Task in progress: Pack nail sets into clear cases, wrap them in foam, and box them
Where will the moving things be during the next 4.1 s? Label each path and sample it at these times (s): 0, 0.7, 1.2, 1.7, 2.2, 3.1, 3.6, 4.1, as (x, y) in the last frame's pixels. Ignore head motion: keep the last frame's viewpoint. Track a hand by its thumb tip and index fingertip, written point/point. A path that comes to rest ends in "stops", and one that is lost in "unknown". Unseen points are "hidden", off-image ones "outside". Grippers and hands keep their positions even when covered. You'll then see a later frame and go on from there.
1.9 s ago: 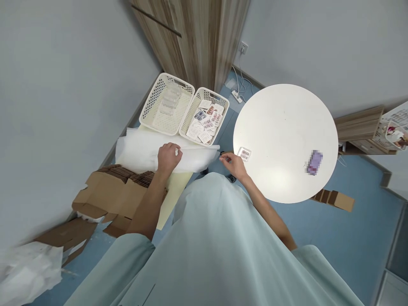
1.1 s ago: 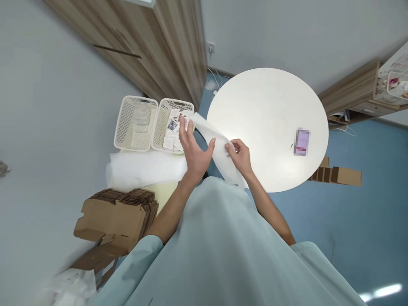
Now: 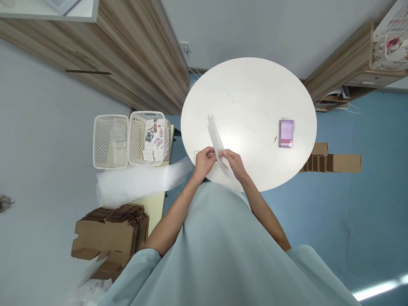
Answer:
white foam sheet: (218, 148) (224, 149) (226, 149) (228, 151) (230, 153) (220, 150) stops
clear case with nail set: (197, 156) (201, 157) (203, 157) (222, 164) (221, 165) hidden hidden hidden
left hand: (220, 153)/(219, 153) (209, 147)/(207, 146) (199, 165)/(203, 153) (218, 170)/(223, 159) (218, 172)/(222, 160) (213, 164)/(213, 165) (213, 164)/(212, 164) (220, 174)/(225, 166)
right hand: (225, 150)/(219, 158) (240, 148)/(241, 149) (242, 146)/(243, 145) (243, 149)/(248, 146) (245, 170)/(245, 173) (212, 173)/(214, 174) (225, 168)/(228, 167) (225, 167)/(227, 167)

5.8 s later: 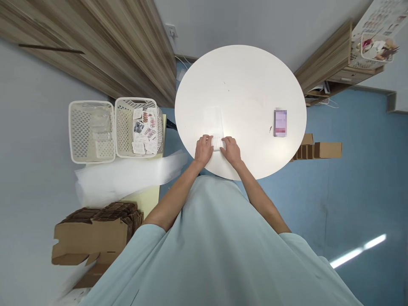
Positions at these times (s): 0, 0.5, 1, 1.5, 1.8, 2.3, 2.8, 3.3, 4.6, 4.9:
white foam sheet: (215, 132) (215, 139) (215, 139) (215, 140) (215, 138) (216, 153) (216, 148) (213, 146) (201, 151) (201, 151)
left hand: (212, 146)/(213, 136) (217, 161)/(217, 147) (212, 150)/(210, 153) (211, 146)/(207, 135) (213, 147)/(219, 140) (216, 168)/(217, 157) (213, 149)/(209, 154) (211, 148)/(207, 146) (182, 175)/(182, 173) (157, 199)/(156, 196)
right hand: (222, 148)/(221, 140) (218, 160)/(216, 149) (223, 150)/(221, 149) (223, 146)/(222, 139) (220, 151)/(216, 140) (219, 167)/(217, 157) (222, 150)/(222, 149) (222, 148)/(218, 141) (208, 170)/(206, 163) (196, 178)/(194, 170)

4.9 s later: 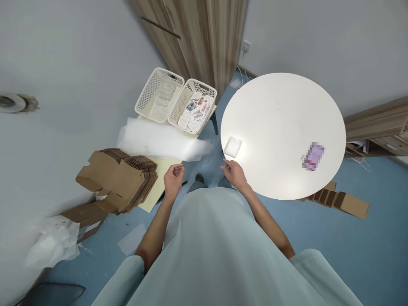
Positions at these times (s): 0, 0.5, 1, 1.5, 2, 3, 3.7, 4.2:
brown cardboard mailer box: (112, 178) (112, 178) (111, 180) (113, 179) (100, 184) (236, 146) (265, 152) (263, 155)
left hand: (184, 168)/(183, 166) (136, 187)/(137, 184) (132, 195)/(137, 192) (132, 193)/(138, 189) (116, 198)/(126, 191) (225, 170)/(241, 165) (253, 166)/(263, 167) (245, 167)/(249, 164)
right hand: (222, 167)/(222, 160) (180, 176)/(181, 170) (146, 186)/(146, 181) (149, 189)/(149, 183) (151, 191)/(151, 186) (257, 170)/(270, 159) (286, 173)/(285, 168) (284, 163)/(282, 156)

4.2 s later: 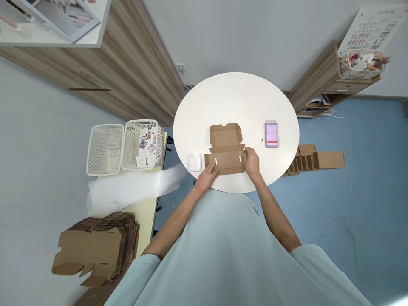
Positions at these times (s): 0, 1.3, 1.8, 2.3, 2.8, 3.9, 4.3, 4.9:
left hand: (215, 175)/(219, 170) (209, 167)/(208, 159) (218, 167)/(213, 168) (213, 167)/(214, 167) (212, 167)/(214, 167) (213, 167)/(215, 166) (198, 163)/(188, 161) (198, 166)/(193, 160)
right hand: (246, 155)/(242, 149) (229, 176)/(234, 155) (229, 177)/(234, 155) (229, 178)/(233, 156) (250, 167)/(248, 170) (241, 167)/(241, 168) (241, 166)/(243, 173) (240, 162)/(240, 166)

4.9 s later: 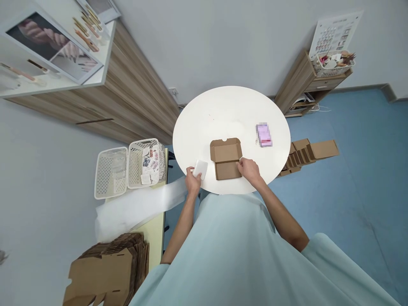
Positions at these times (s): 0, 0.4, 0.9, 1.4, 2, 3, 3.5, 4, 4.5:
white foam sheet: (200, 170) (225, 171) (229, 170) (228, 169) (228, 169) hidden hidden hidden hidden
left hand: (200, 174)/(195, 169) (219, 172)/(221, 166) (224, 170)/(222, 167) (226, 175)/(227, 171) (214, 155)/(206, 149) (219, 167)/(212, 154) (217, 176)/(217, 166) (218, 179)/(219, 172) (218, 176)/(217, 169)
right hand: (239, 163)/(239, 167) (230, 169)/(229, 160) (235, 166)/(234, 166) (234, 171)/(233, 170) (238, 150)/(242, 145) (239, 166)/(235, 154) (242, 172)/(239, 164) (242, 174)/(238, 171) (240, 171)/(240, 165)

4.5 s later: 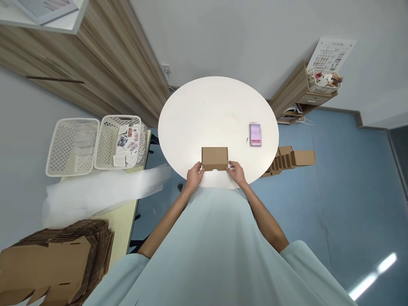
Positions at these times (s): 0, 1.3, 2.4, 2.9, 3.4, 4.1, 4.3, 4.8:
brown cardboard mailer box: (215, 158) (217, 162) (227, 179) (263, 196) (294, 180) (310, 151) stops
left hand: (203, 170)/(204, 162) (205, 164)/(204, 160) (217, 186)/(215, 182) (251, 202)/(249, 193) (285, 185)/(280, 178) (301, 157)/(297, 151) (298, 159)/(292, 153) (297, 160)/(294, 157)
right hand: (227, 167)/(227, 162) (231, 161)/(229, 158) (240, 185)/(238, 180) (279, 207)/(275, 198) (311, 190)/(303, 184) (325, 156)/(317, 156) (320, 157)/(313, 157) (326, 155)/(321, 154)

